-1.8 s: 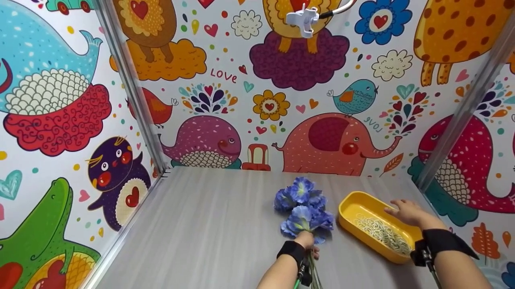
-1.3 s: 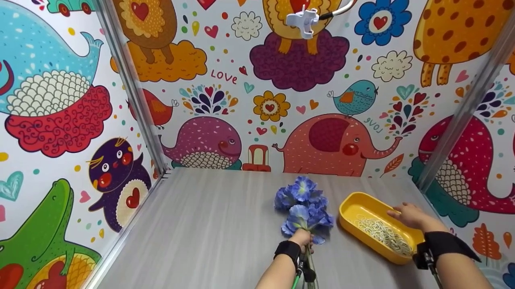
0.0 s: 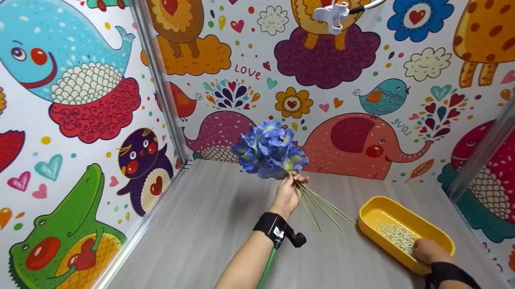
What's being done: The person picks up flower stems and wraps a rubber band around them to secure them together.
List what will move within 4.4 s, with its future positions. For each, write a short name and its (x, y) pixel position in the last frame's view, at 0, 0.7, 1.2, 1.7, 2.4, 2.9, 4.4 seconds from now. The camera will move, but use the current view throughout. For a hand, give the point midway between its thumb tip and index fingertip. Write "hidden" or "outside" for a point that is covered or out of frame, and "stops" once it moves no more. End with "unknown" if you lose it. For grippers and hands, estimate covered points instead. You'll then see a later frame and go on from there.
bunch of blue artificial flowers: (278, 161) (272, 161) (271, 159) (274, 161) (278, 162) (284, 163) (299, 166)
white rubber band: hidden hidden (396, 210) (341, 224) (327, 230) (318, 237) (336, 194)
left hand: (292, 176) (286, 175) (284, 172) (289, 173) (292, 176) (299, 179) (311, 184)

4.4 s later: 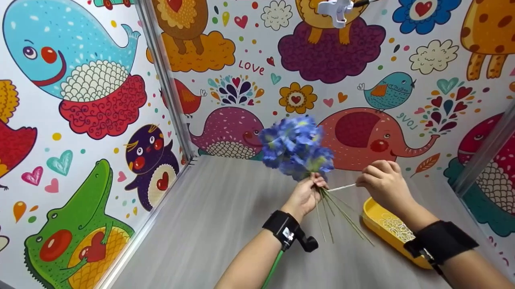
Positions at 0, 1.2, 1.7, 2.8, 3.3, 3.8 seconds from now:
white rubber band: (340, 188) (341, 189) (335, 192) (330, 196) (341, 195) (351, 196)
left hand: (316, 178) (319, 181) (312, 173) (318, 178) (322, 185) (326, 188)
right hand: (355, 186) (356, 189) (344, 200) (332, 206) (358, 188) (370, 191)

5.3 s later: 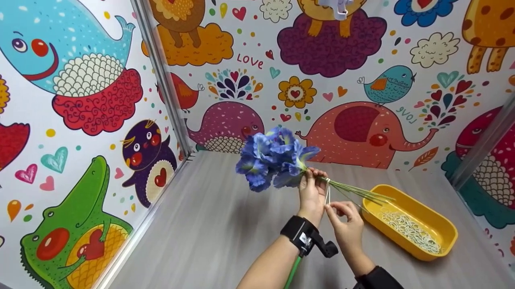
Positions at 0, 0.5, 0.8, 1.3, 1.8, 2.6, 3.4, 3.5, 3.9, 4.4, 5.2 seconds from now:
bunch of blue artificial flowers: (289, 165) (293, 160) (299, 156) (317, 153) (314, 157) (294, 161) (292, 165) (291, 167) (291, 166) (287, 155) (291, 149)
white rubber band: (328, 190) (332, 190) (335, 190) (344, 195) (340, 192) (335, 181) (333, 183) (332, 183) (332, 184) (319, 182) (322, 187)
left hand: (310, 173) (317, 176) (322, 178) (327, 177) (323, 173) (310, 168) (307, 171) (308, 171) (307, 171) (300, 167) (302, 168)
right hand: (328, 210) (332, 198) (340, 187) (360, 199) (353, 203) (351, 200) (352, 201) (352, 201) (349, 201) (338, 204) (341, 207)

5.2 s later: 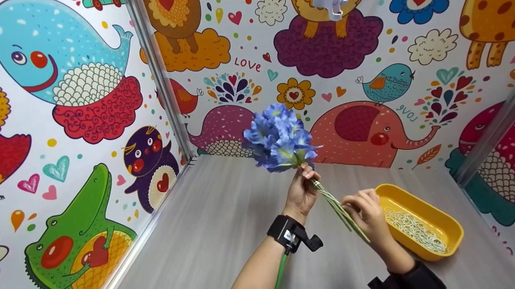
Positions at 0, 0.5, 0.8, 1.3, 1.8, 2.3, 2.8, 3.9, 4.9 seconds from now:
bunch of blue artificial flowers: (290, 152) (290, 154) (294, 156) (293, 164) (290, 168) (287, 173) (290, 173) (288, 176) (290, 173)
white rubber band: (321, 189) (326, 190) (332, 189) (334, 187) (333, 188) (332, 190) (337, 190) (335, 190) (342, 198)
left hand: (301, 170) (306, 171) (312, 171) (313, 173) (309, 175) (310, 178) (313, 178) (310, 179) (318, 181)
right hand: (341, 209) (353, 211) (363, 211) (369, 209) (368, 213) (369, 212) (381, 215) (371, 211) (352, 203)

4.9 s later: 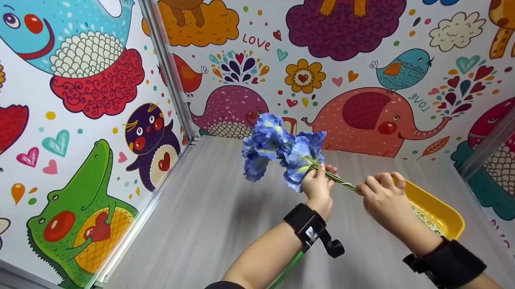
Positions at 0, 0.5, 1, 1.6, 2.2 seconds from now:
bunch of blue artificial flowers: (297, 158) (310, 157) (317, 157) (318, 154) (307, 173)
white rubber band: (349, 186) (349, 190) (348, 198) (331, 198) (309, 214)
left hand: (325, 168) (336, 174) (340, 180) (332, 181) (314, 199)
right hand: (359, 192) (352, 184) (352, 179) (344, 189) (363, 176)

